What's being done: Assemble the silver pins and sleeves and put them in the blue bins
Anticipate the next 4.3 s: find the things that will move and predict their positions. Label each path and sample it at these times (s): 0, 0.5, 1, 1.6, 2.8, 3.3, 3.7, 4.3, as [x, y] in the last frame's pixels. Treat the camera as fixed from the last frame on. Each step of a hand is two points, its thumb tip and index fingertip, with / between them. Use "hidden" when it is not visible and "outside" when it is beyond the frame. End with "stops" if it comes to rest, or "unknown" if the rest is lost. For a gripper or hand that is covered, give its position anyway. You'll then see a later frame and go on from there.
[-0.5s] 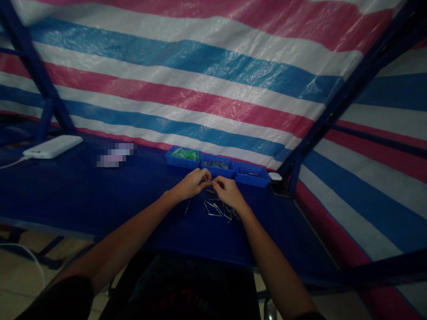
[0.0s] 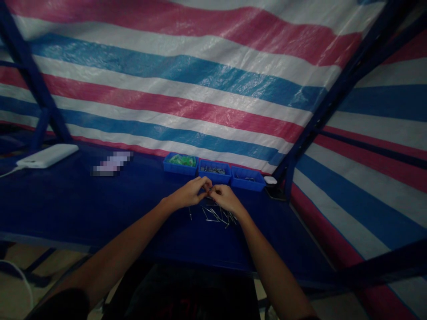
silver pin with sleeve: [210, 188] [209, 187] [208, 185] [250, 178] hidden hidden hidden hidden
left hand: [206, 194]/[211, 188] [206, 187]/[207, 190] [204, 181]/[202, 189] [197, 188]/[198, 188] [207, 187]/[207, 188] [206, 193]/[206, 191] [205, 195]/[205, 195] [205, 190]/[205, 193]
right hand: [210, 193]/[211, 198] [213, 187]/[213, 195] [214, 184]/[213, 189] [245, 174]/[245, 176] [213, 188]/[212, 189] [245, 177]/[254, 177] [238, 183]/[240, 181] [225, 187]/[225, 186]

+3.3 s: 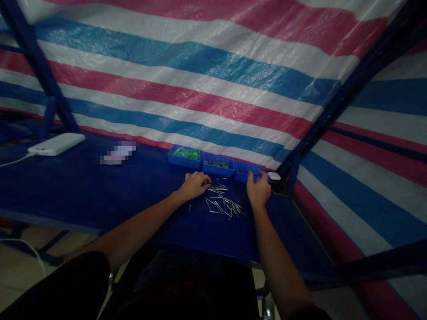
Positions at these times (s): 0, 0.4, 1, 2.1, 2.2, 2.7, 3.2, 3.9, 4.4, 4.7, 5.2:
silver pin with sleeve: hidden hidden [215, 185] [218, 179] [218, 179] [243, 168] hidden hidden hidden hidden hidden
silver pin with sleeve: hidden hidden hidden hidden hidden hidden [212, 185] [237, 175] hidden hidden hidden
right hand: [252, 172]/[260, 171] [245, 177]/[246, 176] [231, 181]/[231, 180] [222, 181]/[221, 189] [222, 181]/[221, 186] [246, 172]/[245, 173] [228, 181]/[228, 178] [235, 174]/[233, 177] [226, 183]/[227, 179] [220, 187]/[221, 187] [228, 177]/[227, 184]

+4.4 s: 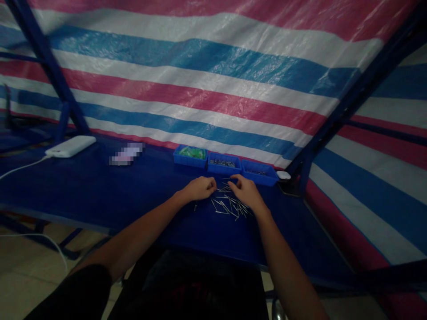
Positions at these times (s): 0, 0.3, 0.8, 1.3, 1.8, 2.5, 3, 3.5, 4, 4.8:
silver pin with sleeve: [220, 188] [220, 183] [222, 180] [288, 181] hidden hidden hidden hidden hidden hidden
silver pin with sleeve: hidden hidden hidden hidden hidden hidden hidden hidden [220, 191] [269, 163]
left hand: [214, 190]/[215, 190] [215, 181]/[215, 183] [217, 179]/[216, 186] [220, 192]/[221, 189] [218, 192]/[216, 193] [215, 182]/[215, 183] [218, 180]/[218, 182] [218, 199]/[216, 199] [216, 189]/[217, 192] [221, 193]/[222, 192]
right hand: [230, 183]/[230, 179] [224, 187]/[224, 187] [231, 177]/[231, 184] [287, 170]/[287, 168] [236, 176]/[236, 176] [226, 182]/[225, 184] [229, 178]/[228, 181] [251, 173]/[257, 169] [232, 178]/[232, 176] [266, 164]/[267, 164]

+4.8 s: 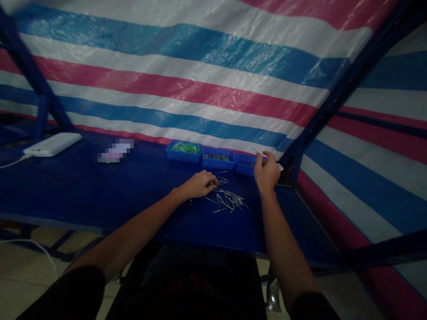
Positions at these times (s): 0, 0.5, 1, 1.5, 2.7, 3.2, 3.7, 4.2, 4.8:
silver pin with sleeve: hidden hidden hidden [217, 184] [254, 166] hidden hidden hidden hidden
silver pin with sleeve: hidden hidden hidden hidden [203, 181] [212, 177] [217, 173] hidden hidden
left hand: [216, 187]/[217, 186] [211, 177]/[212, 180] [212, 171]/[214, 173] [215, 182]/[213, 183] [203, 183]/[204, 176] [207, 175]/[206, 179] [213, 173]/[211, 181] [221, 180]/[221, 179] [221, 174]/[222, 180]
right hand: [259, 157]/[261, 157] [218, 175]/[216, 171] [224, 172]/[224, 176] [234, 170]/[235, 167] [251, 165]/[253, 163] [219, 178]/[219, 175] [223, 173]/[221, 174] [238, 170]/[238, 167] [227, 177]/[224, 176]

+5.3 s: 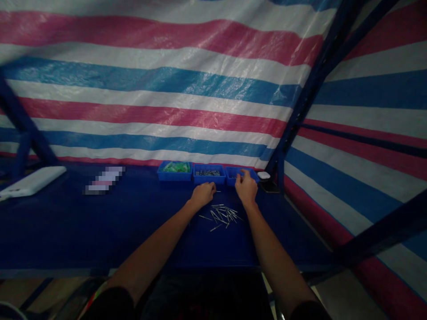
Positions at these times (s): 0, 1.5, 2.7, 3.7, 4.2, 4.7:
pile of silver pins: [223, 214] [223, 214] [223, 214] [223, 214] [232, 214] [217, 207]
silver pin with sleeve: [218, 191] [208, 183] hidden hidden hidden hidden
silver pin with sleeve: [206, 218] [206, 218] [206, 216] [208, 188] hidden hidden
left hand: [214, 191]/[214, 191] [203, 184]/[203, 188] [202, 212]/[202, 213] [208, 183]/[207, 193] [242, 228]/[243, 212] [216, 203]/[225, 202]
right hand: [238, 175]/[240, 171] [210, 191]/[210, 189] [239, 169]/[242, 165] [210, 191]/[211, 193] [234, 176]/[241, 169] [220, 190]/[224, 199]

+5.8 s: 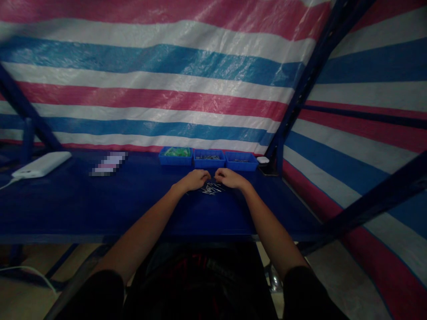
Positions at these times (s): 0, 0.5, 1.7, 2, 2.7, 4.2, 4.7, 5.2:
silver pin with sleeve: hidden hidden [201, 173] [203, 170] [240, 161] hidden hidden hidden
left hand: [206, 177]/[211, 180] [212, 171]/[211, 174] [197, 174]/[199, 174] [202, 169]/[204, 168] [201, 179]/[202, 180] [208, 186]/[208, 188] [200, 172]/[198, 180] [194, 190]/[196, 193]
right hand: [216, 178]/[215, 180] [212, 169]/[214, 170] [206, 172]/[206, 167] [205, 172]/[205, 173] [235, 159]/[236, 159] [224, 161]/[223, 164] [207, 170]/[206, 172] [240, 156]/[246, 154]

